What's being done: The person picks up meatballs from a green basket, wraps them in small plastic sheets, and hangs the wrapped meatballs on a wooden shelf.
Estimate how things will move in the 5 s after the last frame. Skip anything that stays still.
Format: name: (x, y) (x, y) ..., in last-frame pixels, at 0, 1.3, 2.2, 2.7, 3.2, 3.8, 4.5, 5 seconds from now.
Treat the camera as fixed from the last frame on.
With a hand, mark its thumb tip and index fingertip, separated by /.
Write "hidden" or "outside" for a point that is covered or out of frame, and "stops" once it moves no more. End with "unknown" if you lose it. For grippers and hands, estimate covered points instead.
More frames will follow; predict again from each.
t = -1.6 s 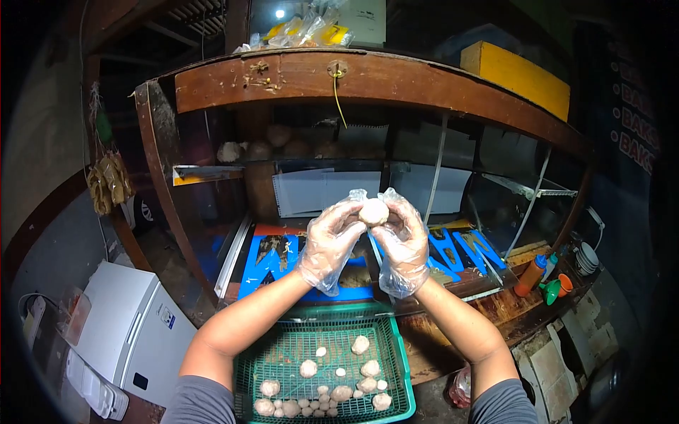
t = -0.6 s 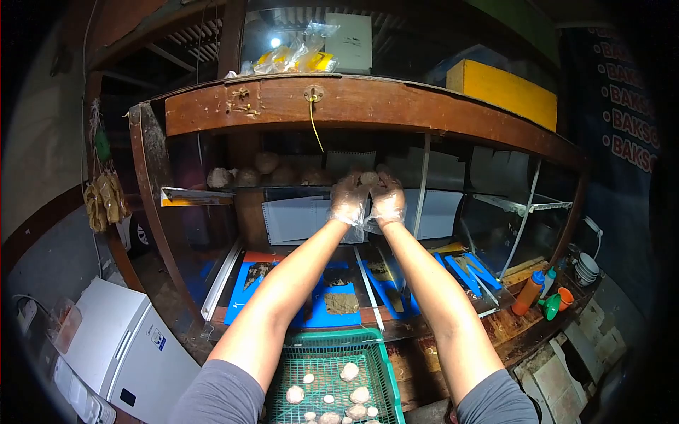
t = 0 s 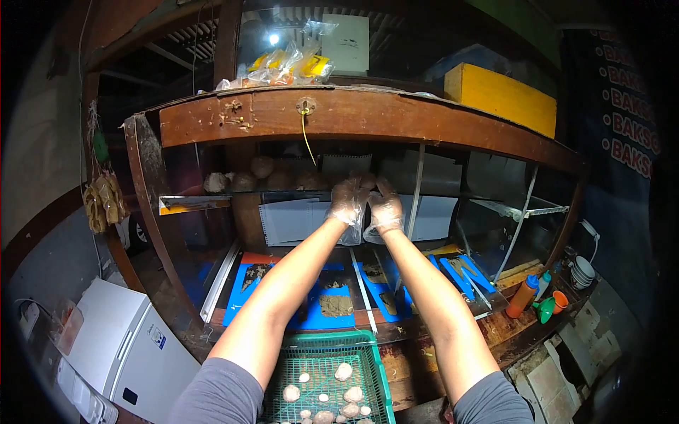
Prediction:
large pale meatball: (252, 409) (252, 409) (252, 409) (254, 406) (269, 412) (279, 403) (320, 397) (336, 404)
left hand: (367, 188)/(366, 181) (260, 394)/(257, 378) (231, 396)/(236, 383) (245, 409)/(245, 407) (260, 420)/(262, 410) (270, 403)/(277, 394) (310, 405)/(316, 389) (330, 407)/(332, 392)
right hand: (372, 195)/(376, 179) (344, 381)/(351, 361) (270, 415)/(267, 393) (259, 414)/(253, 396) (258, 413)/(262, 405) (273, 411)/(279, 394) (322, 404)/(321, 384) (345, 414)/(341, 386)

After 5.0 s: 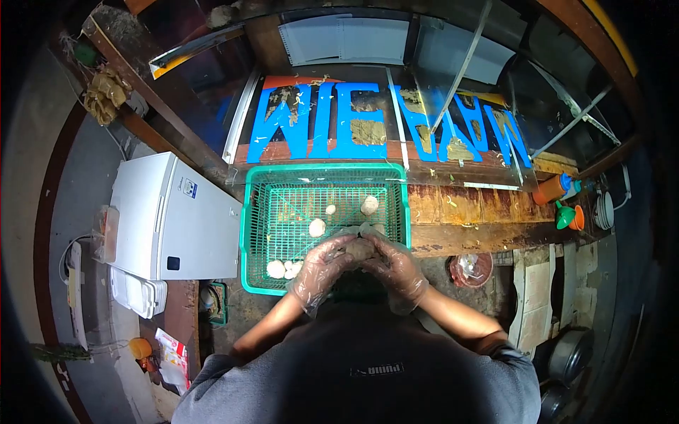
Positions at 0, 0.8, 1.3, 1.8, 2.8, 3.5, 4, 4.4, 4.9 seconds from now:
large pale meatball: (359, 250) (320, 253) (303, 251) (310, 251) (303, 246) (301, 251) (306, 248) (298, 252) (280, 251)
left hand: (353, 257)/(356, 238) (309, 262)/(318, 244) (289, 256)/(302, 244) (298, 256)/(309, 241) (297, 262)/(307, 245) (300, 260)/(312, 246) (297, 270)/(303, 264) (285, 256)/(298, 240) (268, 250)/(282, 238)
right hand: (366, 265)/(365, 232) (326, 264)/(330, 239) (314, 268)/(319, 241) (308, 266)/(318, 243) (313, 264)/(317, 239) (307, 266)/(316, 244) (310, 263)/(318, 240) (298, 265)/(311, 243) (283, 261)/(296, 242)

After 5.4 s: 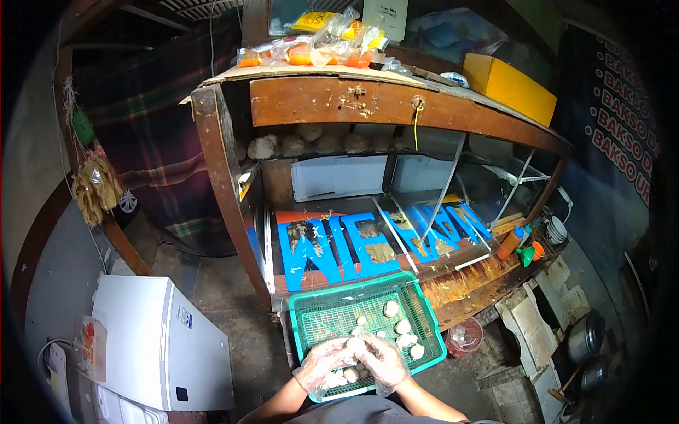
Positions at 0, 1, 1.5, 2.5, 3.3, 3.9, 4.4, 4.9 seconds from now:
large pale meatball: (355, 346) (393, 271) (397, 208) (409, 145) hidden hidden hidden hidden
left hand: (346, 352)/(352, 341) (388, 274)/(384, 261) (394, 209)/(390, 200) (409, 151)/(410, 142) (411, 168)/(405, 145) (372, 289)/(372, 265) (359, 331)/(355, 317) (354, 347)/(347, 332)
right hand: (358, 355)/(361, 339) (395, 282)/(396, 262) (403, 217)/(405, 200) (403, 159)/(413, 136) (415, 179)/(426, 152) (413, 281)/(409, 265) (397, 327)/(393, 309) (371, 341)/(360, 323)

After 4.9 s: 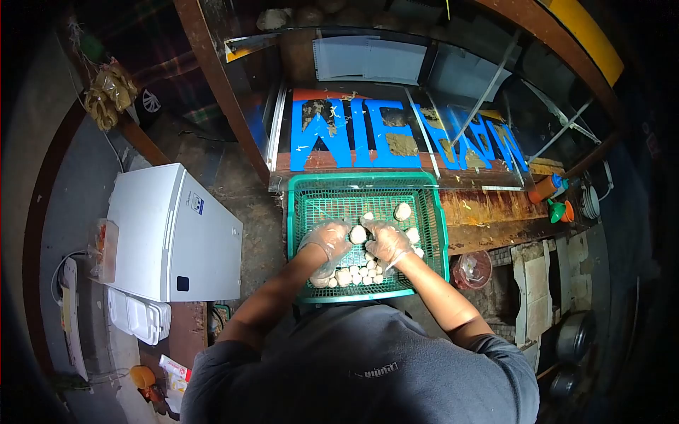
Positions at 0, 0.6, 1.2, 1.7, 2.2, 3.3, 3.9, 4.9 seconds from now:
large pale meatball: (358, 234) (358, 234) (357, 234) (359, 226) (353, 251) (380, 249) stops
left hand: (351, 247)/(349, 228) (357, 242)/(347, 233) (349, 239)/(348, 234) (352, 232)/(360, 221) (340, 247)/(353, 241) (368, 252)/(371, 241) (364, 252)/(369, 247) (361, 252)/(369, 240)
right hand: (371, 243)/(364, 220) (367, 242)/(354, 218) (359, 245)/(355, 225) (360, 238)/(363, 209) (353, 266)/(355, 237) (379, 263)/(382, 240) (382, 260)/(382, 239) (376, 259)/(376, 232)

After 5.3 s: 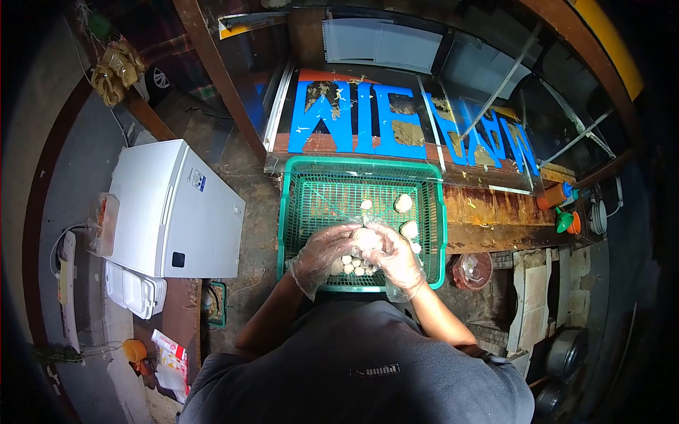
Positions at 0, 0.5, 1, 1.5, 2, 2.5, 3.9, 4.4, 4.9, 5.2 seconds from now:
large pale meatball: (365, 238) (365, 232) (351, 237) (368, 234) (370, 205) (408, 125) (458, 21) hidden hidden hidden
left hand: (349, 245)/(358, 231) (352, 243)/(362, 225) (347, 249)/(354, 225) (348, 239)/(354, 227) (356, 213)/(364, 191) (395, 134)/(397, 113) (458, 25)/(456, 15) (444, 26)/(443, 11) (405, 129)/(415, 103) (387, 187)/(393, 165)
right hand: (365, 253)/(368, 225) (365, 248)/(367, 223) (357, 252)/(363, 229) (366, 247)/(374, 221) (373, 226)/(381, 197) (404, 148)/(423, 124) (454, 30)/(463, 14) (461, 47)/(475, 22) (438, 150)/(452, 120) (422, 205)/(433, 173)

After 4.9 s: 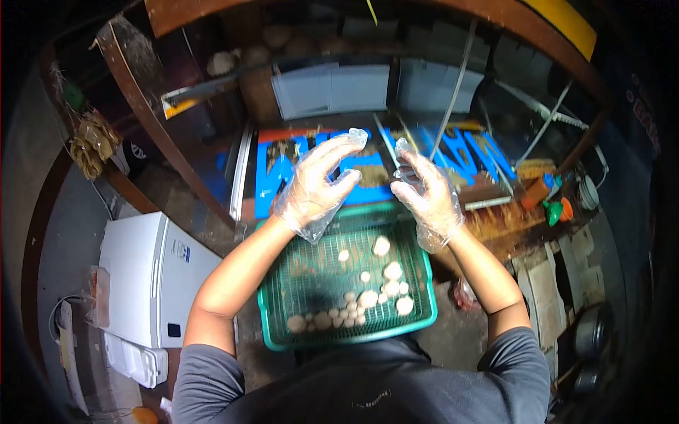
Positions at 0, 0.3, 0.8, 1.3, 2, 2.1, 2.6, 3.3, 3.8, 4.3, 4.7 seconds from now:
large pale meatball: (381, 247) (381, 247) (381, 247) (379, 246) (374, 247) (373, 245) (356, 269) (334, 294) (322, 302) (325, 304) (337, 303)
left hand: (354, 175)/(358, 147) (350, 238)/(351, 214) (370, 260)/(374, 241) (370, 254)/(373, 238) (372, 253)/(375, 246) (370, 251)/(373, 245) (351, 276)/(356, 258) (322, 304)/(328, 287) (313, 311)/(316, 290) (317, 311)/(321, 292) (330, 317)/(336, 297)
right hand: (395, 188)/(404, 153) (391, 248)/(396, 211) (390, 263)/(397, 234) (384, 258)/(388, 234) (380, 254)/(380, 235) (378, 253)/(379, 233) (358, 284)/(363, 255) (344, 304)/(340, 284) (328, 308)/(329, 291) (336, 319)/(332, 294) (350, 312)/(345, 292)

